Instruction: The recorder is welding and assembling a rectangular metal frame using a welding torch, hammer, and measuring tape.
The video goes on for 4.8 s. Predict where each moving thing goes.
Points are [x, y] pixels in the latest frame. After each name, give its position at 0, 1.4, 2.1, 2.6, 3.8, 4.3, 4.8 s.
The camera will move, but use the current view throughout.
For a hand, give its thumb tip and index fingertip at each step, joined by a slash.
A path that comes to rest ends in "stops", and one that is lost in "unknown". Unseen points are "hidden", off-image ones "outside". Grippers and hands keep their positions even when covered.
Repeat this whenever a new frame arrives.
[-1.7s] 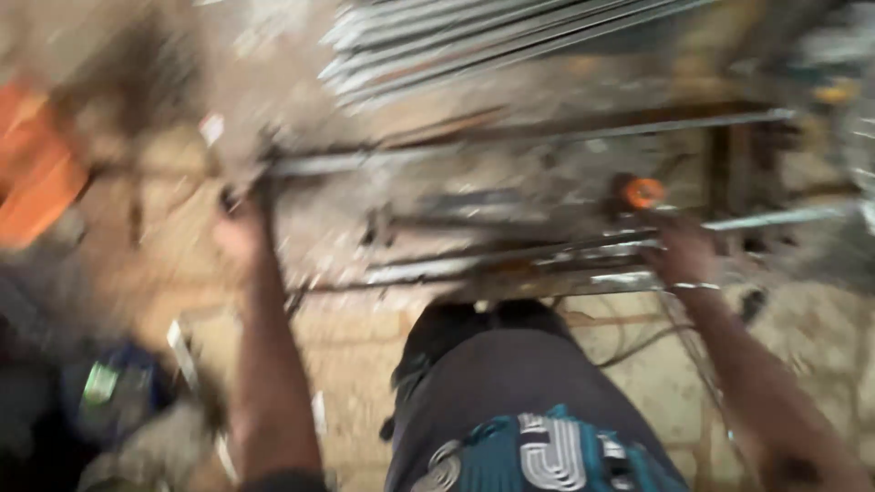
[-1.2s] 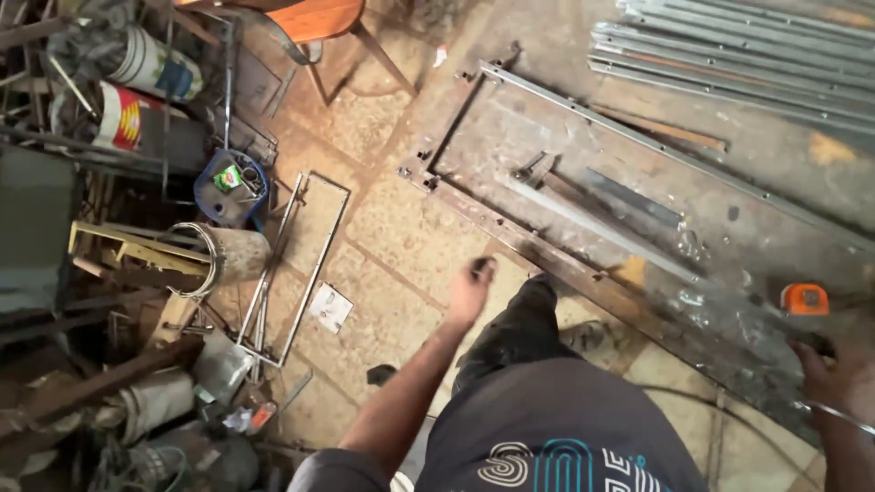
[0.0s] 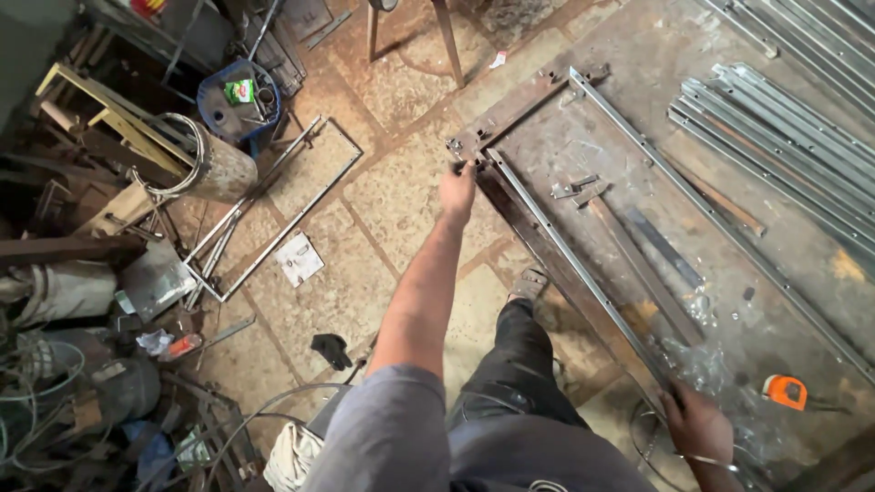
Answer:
long drilled steel tube: [618, 324] [626, 317] [606, 312] [601, 327] [648, 347] [637, 345] [637, 345]
short drilled steel tube: [714, 193] [714, 193] [714, 193] [714, 193] [714, 193] [714, 193] [737, 174]
left hand: [471, 159]/[468, 163] [479, 137]/[475, 136] [478, 136]/[472, 136] [485, 141]/[479, 139] [475, 144]/[468, 142] [453, 257]/[436, 235] [422, 220]/[413, 229]
right hand: [662, 395]/[671, 381] [648, 365]/[652, 357] [805, 437]/[849, 456] [790, 433]/[858, 455] [679, 394]/[697, 396] [724, 253]/[740, 253] [749, 218]/[757, 222]

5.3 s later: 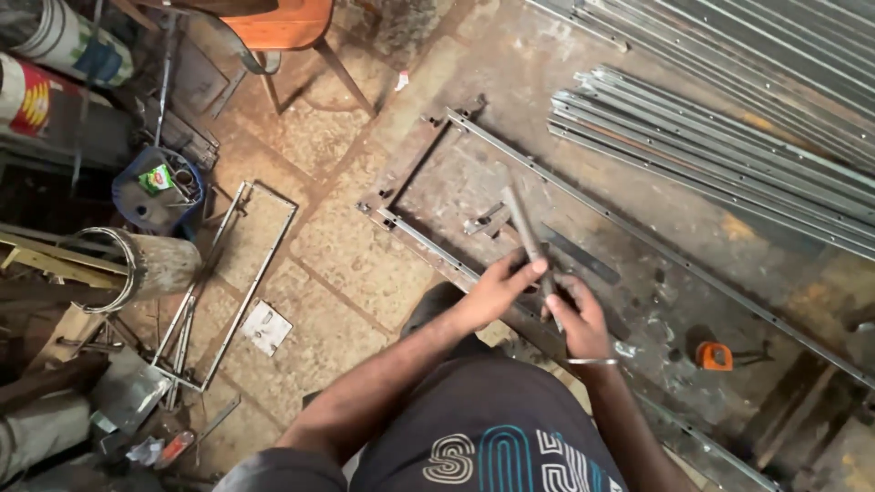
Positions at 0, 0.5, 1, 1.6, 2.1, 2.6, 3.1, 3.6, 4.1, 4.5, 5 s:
long drilled steel tube: [602, 374] [602, 374] [602, 374] [602, 374] [546, 325] [525, 309] [519, 296] [506, 273] stops
short drilled steel tube: [533, 253] [438, 178] [420, 172] [433, 168] [428, 160] [427, 164] [428, 163] [297, 121] [236, 169] [295, 132] [418, 155]
hammer with long dark metal handle: [563, 277] [563, 277] [563, 277] [563, 277] [563, 277] [563, 277] [563, 277] [536, 261] [425, 182] [432, 201] [498, 300]
left hand: [531, 258]/[539, 254] [385, 204]/[408, 211] [382, 235]/[389, 244] [365, 181]/[372, 186] [420, 185]/[422, 187] [423, 183]/[422, 182] [423, 182]/[424, 186] [312, 134]/[312, 147] [254, 176]/[259, 195] [312, 140]/[316, 156] [424, 173]/[417, 172]
right hand: [554, 298]/[552, 283] [502, 177]/[530, 156] [431, 190]/[442, 188] [434, 179]/[445, 177] [441, 256]/[441, 246] [440, 256]/[442, 246] [452, 265]/[462, 256] [503, 252]/[516, 242] [390, 197]/[377, 180] [400, 210]/[389, 187] [489, 306]/[510, 293]

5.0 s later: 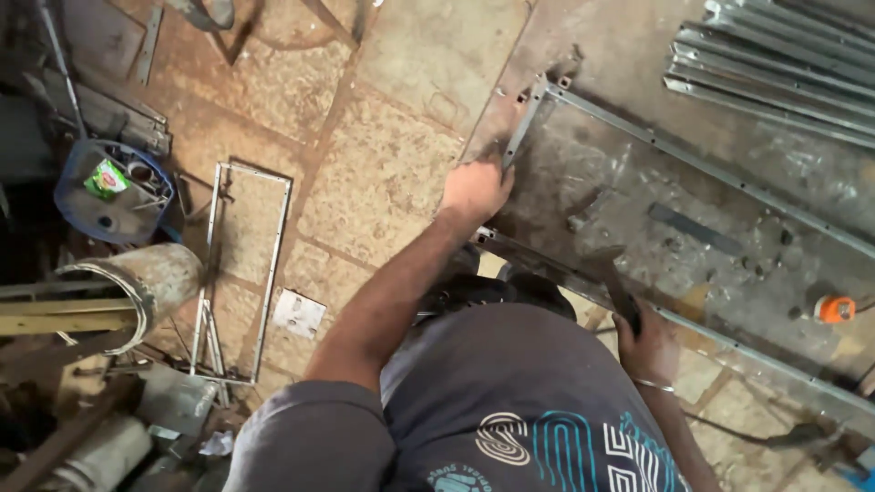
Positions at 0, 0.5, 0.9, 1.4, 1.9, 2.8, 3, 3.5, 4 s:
long drilled steel tube: [704, 331] [704, 331] [704, 331] [704, 331] [704, 331] [687, 287] [694, 286] [703, 301] [678, 297]
hammer with long dark metal handle: [629, 309] [633, 307] [663, 262] [695, 250] stops
right hand: [616, 314]/[634, 294] [619, 306]/[638, 286] [636, 260]/[657, 242] [533, 249]/[543, 225] [589, 126]/[603, 107] [531, 262]/[534, 258] [528, 270]/[532, 259] [485, 232]/[503, 217] [471, 227]/[483, 221]

